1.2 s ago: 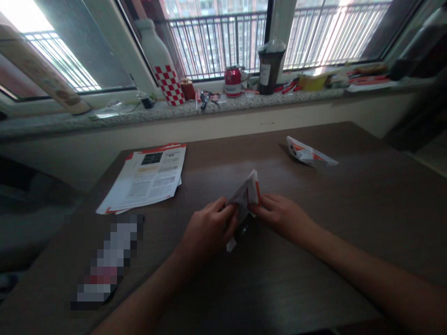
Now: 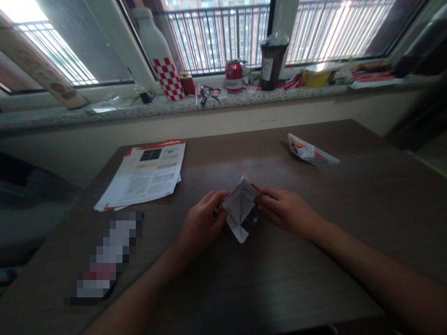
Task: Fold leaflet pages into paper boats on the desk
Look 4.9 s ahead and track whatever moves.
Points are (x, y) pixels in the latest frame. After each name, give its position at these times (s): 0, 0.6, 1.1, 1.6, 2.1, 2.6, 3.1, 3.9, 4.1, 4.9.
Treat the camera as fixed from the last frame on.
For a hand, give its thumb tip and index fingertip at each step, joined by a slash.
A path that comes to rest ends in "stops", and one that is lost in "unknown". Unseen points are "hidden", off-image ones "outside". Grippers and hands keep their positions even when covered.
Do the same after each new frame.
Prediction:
left hand: (222, 209)/(231, 197) (223, 206)/(233, 201) (221, 211)/(233, 204) (221, 211)/(235, 203) (220, 217)/(238, 209) (228, 218)/(239, 210) (233, 223)/(246, 213) (233, 222)/(240, 218) (232, 221)/(239, 220) (237, 227)/(242, 221)
right hand: (259, 209)/(254, 205) (265, 201)/(257, 193) (266, 205)/(253, 202) (267, 207)/(254, 204) (268, 210)/(254, 208) (263, 213)/(254, 208) (260, 216)/(253, 213) (257, 220)/(248, 215) (255, 221)/(251, 217) (253, 222)/(255, 219)

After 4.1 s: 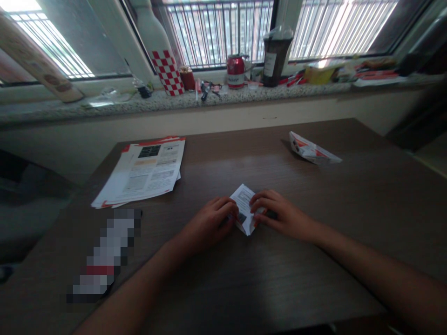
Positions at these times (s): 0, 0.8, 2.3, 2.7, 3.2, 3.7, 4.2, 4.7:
left hand: (233, 220)/(239, 218) (237, 225)/(243, 219) (236, 225)/(246, 218) (236, 222)/(244, 216) (236, 221)/(245, 211) (231, 212)/(238, 207) (229, 212)/(238, 205) (227, 205)/(229, 196)
right hand: (256, 220)/(251, 215) (253, 220)/(256, 217) (264, 225)/(255, 222) (263, 226)/(253, 219) (264, 218)/(256, 214) (265, 218)/(255, 206) (269, 206)/(260, 202) (267, 202)/(259, 196)

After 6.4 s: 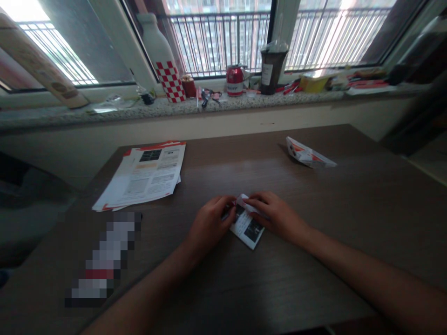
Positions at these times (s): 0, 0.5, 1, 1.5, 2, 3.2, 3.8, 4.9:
partly folded leaflet page: (247, 221) (247, 222) (249, 223) (239, 220) (239, 217) (237, 210) (234, 203) (237, 209)
left hand: (235, 209)/(239, 204) (237, 210)/(242, 203) (239, 220)/(249, 207) (228, 211)/(231, 202) (236, 228)/(236, 201) (239, 230)/(245, 207) (231, 223)/(245, 208) (233, 224)/(240, 219)
right hand: (252, 212)/(242, 202) (254, 213)/(239, 203) (256, 211)/(245, 203) (255, 217)/(247, 210) (255, 219)/(248, 207) (256, 213)/(253, 213) (256, 218)/(253, 217) (258, 218)/(249, 211)

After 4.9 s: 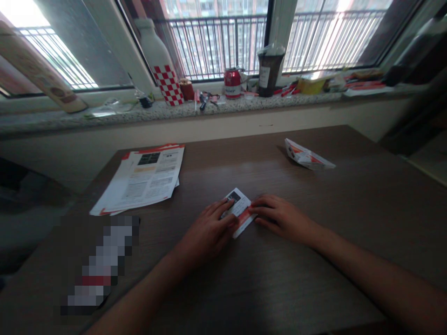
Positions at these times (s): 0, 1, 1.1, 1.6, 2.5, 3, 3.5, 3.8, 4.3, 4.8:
partly folded leaflet page: (236, 212) (244, 216) stops
left hand: (233, 227)/(239, 222) (232, 232)/(245, 214) (232, 232)/(245, 214) (232, 231)/(247, 213) (242, 229)/(243, 204) (242, 228)/(243, 203) (236, 230)/(240, 204) (236, 229)/(239, 205) (232, 224)/(239, 204) (231, 226)/(238, 205)
right hand: (258, 221)/(248, 214) (255, 220)/(244, 198) (255, 220)/(244, 198) (252, 216)/(243, 196) (250, 221)/(243, 197) (249, 223)/(244, 194) (260, 212)/(250, 196) unknown

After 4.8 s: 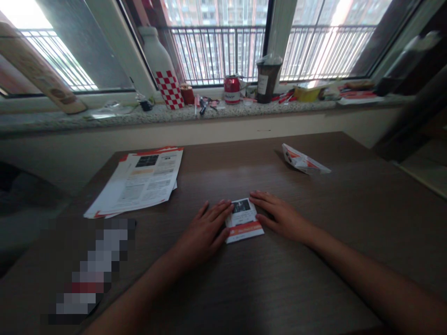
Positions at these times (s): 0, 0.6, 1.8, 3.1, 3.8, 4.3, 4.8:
left hand: (228, 230)/(235, 208) (228, 229)/(233, 208) (232, 235)/(238, 217) (223, 226)/(227, 223) (222, 221)/(223, 224) (224, 217)/(222, 220) (224, 215)/(232, 210)
right hand: (257, 217)/(247, 201) (257, 217)/(247, 201) (252, 232)/(247, 225) (256, 232)/(249, 225) (256, 215)/(256, 219) (253, 208)/(254, 211) (250, 206)/(250, 206)

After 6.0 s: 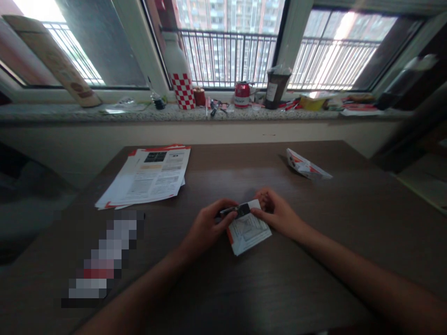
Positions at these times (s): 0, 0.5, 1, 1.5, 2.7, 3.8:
left hand: (236, 214)/(238, 209) (236, 216)/(238, 211) (233, 211)/(233, 208) (231, 208)/(230, 208) (237, 215)/(236, 214) (231, 210)/(230, 213)
right hand: (251, 211)/(256, 203) (251, 211)/(251, 215) (255, 209)/(254, 213) stops

